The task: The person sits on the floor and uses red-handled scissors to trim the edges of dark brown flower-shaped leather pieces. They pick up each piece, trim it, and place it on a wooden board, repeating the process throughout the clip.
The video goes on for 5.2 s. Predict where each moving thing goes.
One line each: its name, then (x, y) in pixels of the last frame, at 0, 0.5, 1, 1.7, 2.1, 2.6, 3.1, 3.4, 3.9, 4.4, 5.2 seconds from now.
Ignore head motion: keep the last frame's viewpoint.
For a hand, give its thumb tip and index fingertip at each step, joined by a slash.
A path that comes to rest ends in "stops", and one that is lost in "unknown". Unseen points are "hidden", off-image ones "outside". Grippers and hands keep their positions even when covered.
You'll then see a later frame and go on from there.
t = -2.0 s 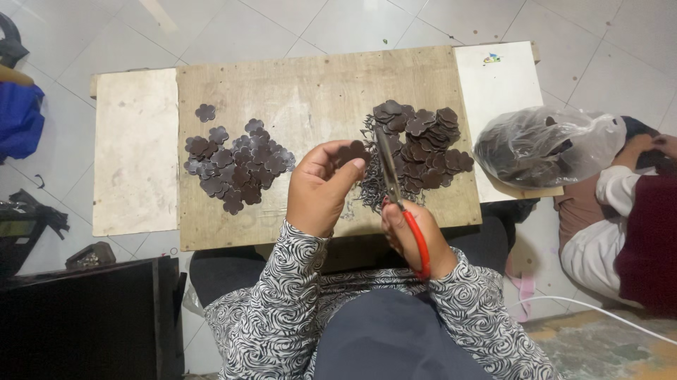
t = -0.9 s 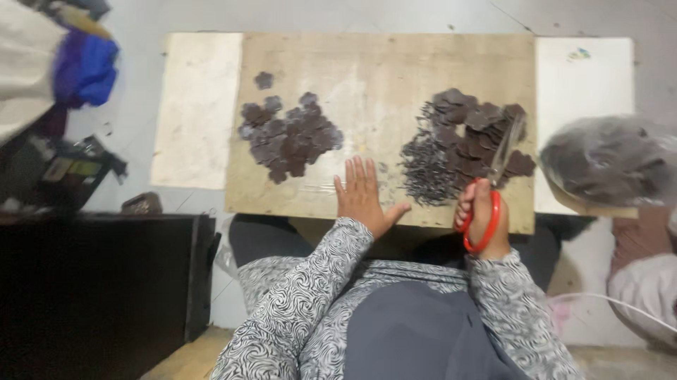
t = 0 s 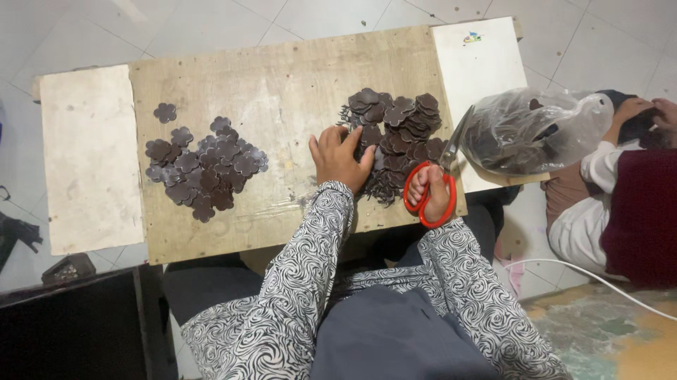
red-handled scissors: (443, 165) (447, 166) (449, 167) (446, 170) (445, 170) (434, 112) (408, 151) (397, 190) (370, 217) stops
brown leather flower piece: (369, 135) (369, 136) (367, 134) (332, 127) (336, 126) (355, 152) (350, 171) (334, 162) (331, 165) (335, 167) (342, 167)
left hand: (371, 151)/(358, 130) (372, 149)/(357, 135) (371, 150)/(356, 134) (322, 141)/(324, 129) (310, 141)/(353, 136) (330, 170)/(362, 165) (330, 187)/(338, 177) (312, 179)/(314, 164) (318, 174)/(314, 169) (330, 175)/(321, 175) (337, 174)/(324, 183)
right hand: (445, 162)/(432, 178) (444, 168)/(431, 183) (445, 171)/(432, 186) (439, 165)/(425, 182) (436, 168)/(424, 185) (395, 134)/(398, 151) (354, 185)/(375, 185) (355, 212)/(369, 208) (343, 245)/(350, 233) (346, 249)/(344, 236) (359, 235)/(343, 238)

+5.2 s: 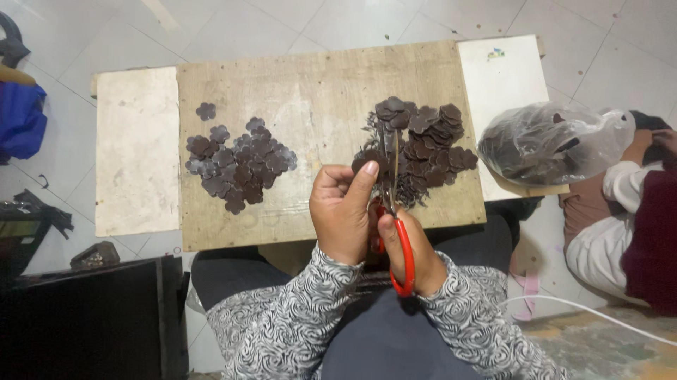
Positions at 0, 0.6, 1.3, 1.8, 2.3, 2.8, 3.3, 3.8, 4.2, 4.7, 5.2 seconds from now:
brown leather flower piece: (369, 166) (363, 162) (361, 163) (356, 163) stops
left hand: (369, 168)/(357, 176) (362, 167)/(353, 174) (359, 166)/(349, 168) (354, 165)/(345, 167) (354, 171)/(346, 169) (354, 171)/(346, 171) (361, 168)/(363, 172) (357, 178)/(358, 182) (356, 175)/(358, 178) (351, 172)/(354, 175) (357, 176)/(357, 180)
right hand: (386, 219)/(369, 226) (384, 213)/(375, 229) (384, 215)/(380, 231) (380, 216)/(377, 234) (377, 222)/(374, 234) (378, 220)/(375, 232) (381, 221)/(377, 232) (379, 227)/(377, 236) (380, 223)/(381, 236) (375, 224)/(377, 236) (377, 229)/(375, 236)

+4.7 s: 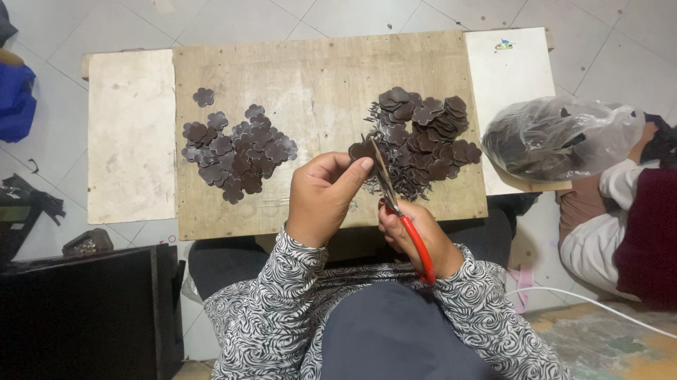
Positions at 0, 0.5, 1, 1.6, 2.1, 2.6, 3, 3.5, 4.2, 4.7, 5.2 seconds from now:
brown leather flower piece: (364, 156) (369, 156) (364, 157) (363, 167) (364, 168) (366, 172) (363, 175) (362, 176) (362, 174) (363, 181) (366, 180)
left hand: (364, 164)/(366, 167) (370, 168)/(369, 172) (366, 169)/(363, 176) (363, 173)/(362, 168) (364, 177)/(362, 170) (367, 177)/(368, 176) (361, 177)/(363, 176) (361, 180)/(365, 182) (364, 178)/(362, 175) (365, 184)/(367, 184) (364, 183)/(368, 186)
right hand: (388, 218)/(387, 230) (391, 223)/(385, 230) (384, 219)/(382, 231) (387, 227)/(377, 230) (387, 226)/(375, 229) (390, 224)/(377, 229) (390, 228)/(371, 230) (393, 228)/(370, 234) (385, 230)/(371, 233) (384, 230)/(369, 231) (387, 231)/(364, 231)

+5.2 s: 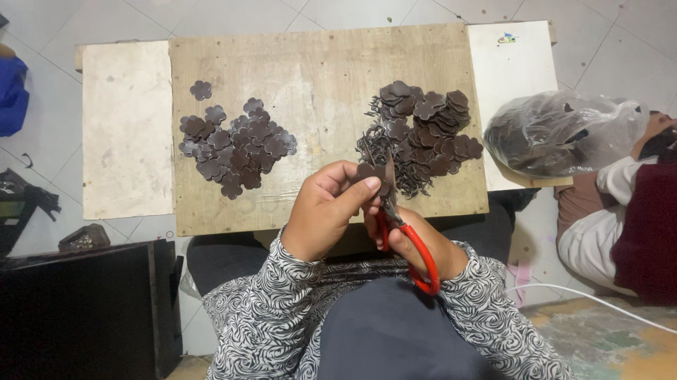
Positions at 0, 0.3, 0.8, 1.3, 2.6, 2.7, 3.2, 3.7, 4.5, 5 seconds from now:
brown leather flower piece: (372, 178) (371, 181) (374, 176) (374, 179) (357, 180) (355, 180) (353, 178) (353, 177) (358, 155) (369, 163)
left hand: (371, 182)/(374, 185) (373, 183)/(376, 187) (375, 182)/(374, 175) (374, 179)/(375, 182) (355, 175)/(359, 178) (354, 174)/(358, 177) (355, 174)/(357, 174) (355, 174)/(357, 174) (359, 165)/(360, 168) (370, 169)/(369, 176)
right hand: (396, 232)/(370, 231) (392, 224)/(375, 227) (389, 219)/(380, 227) (392, 217)/(381, 227) (382, 220)/(385, 235) (382, 221)/(385, 236) (386, 226)/(383, 236) (382, 220)/(384, 235) (388, 213)/(384, 229) (392, 215)/(379, 227)

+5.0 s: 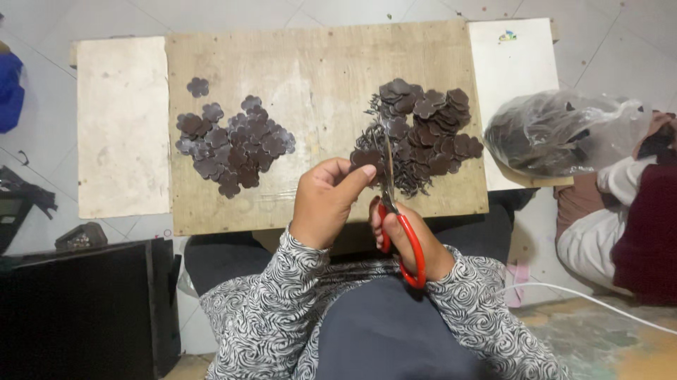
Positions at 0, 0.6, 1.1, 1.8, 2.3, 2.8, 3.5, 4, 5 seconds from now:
red-handled scissors: (389, 205) (390, 201) (389, 201) (387, 203) (386, 204) (394, 204) (400, 202) (412, 199) (402, 204)
brown leather flower piece: (367, 165) (366, 162) (363, 160) (363, 158) (364, 163) (375, 158) (382, 157) (396, 152) (387, 152)
left hand: (368, 171)/(367, 177) (367, 167)/(366, 175) (364, 166)/(363, 171) (365, 165)/(366, 163) (366, 169)/(367, 167) (377, 172)/(377, 167) (389, 167)/(388, 165) (399, 162)/(399, 161) (390, 167)/(390, 167)
right hand: (390, 217)/(377, 229) (391, 210)/(382, 228) (388, 210)/(386, 228) (387, 214)/(380, 228) (385, 217)/(379, 230) (393, 218)/(381, 231) (397, 213)/(386, 228) (410, 210)/(395, 225) (397, 212)/(385, 228)

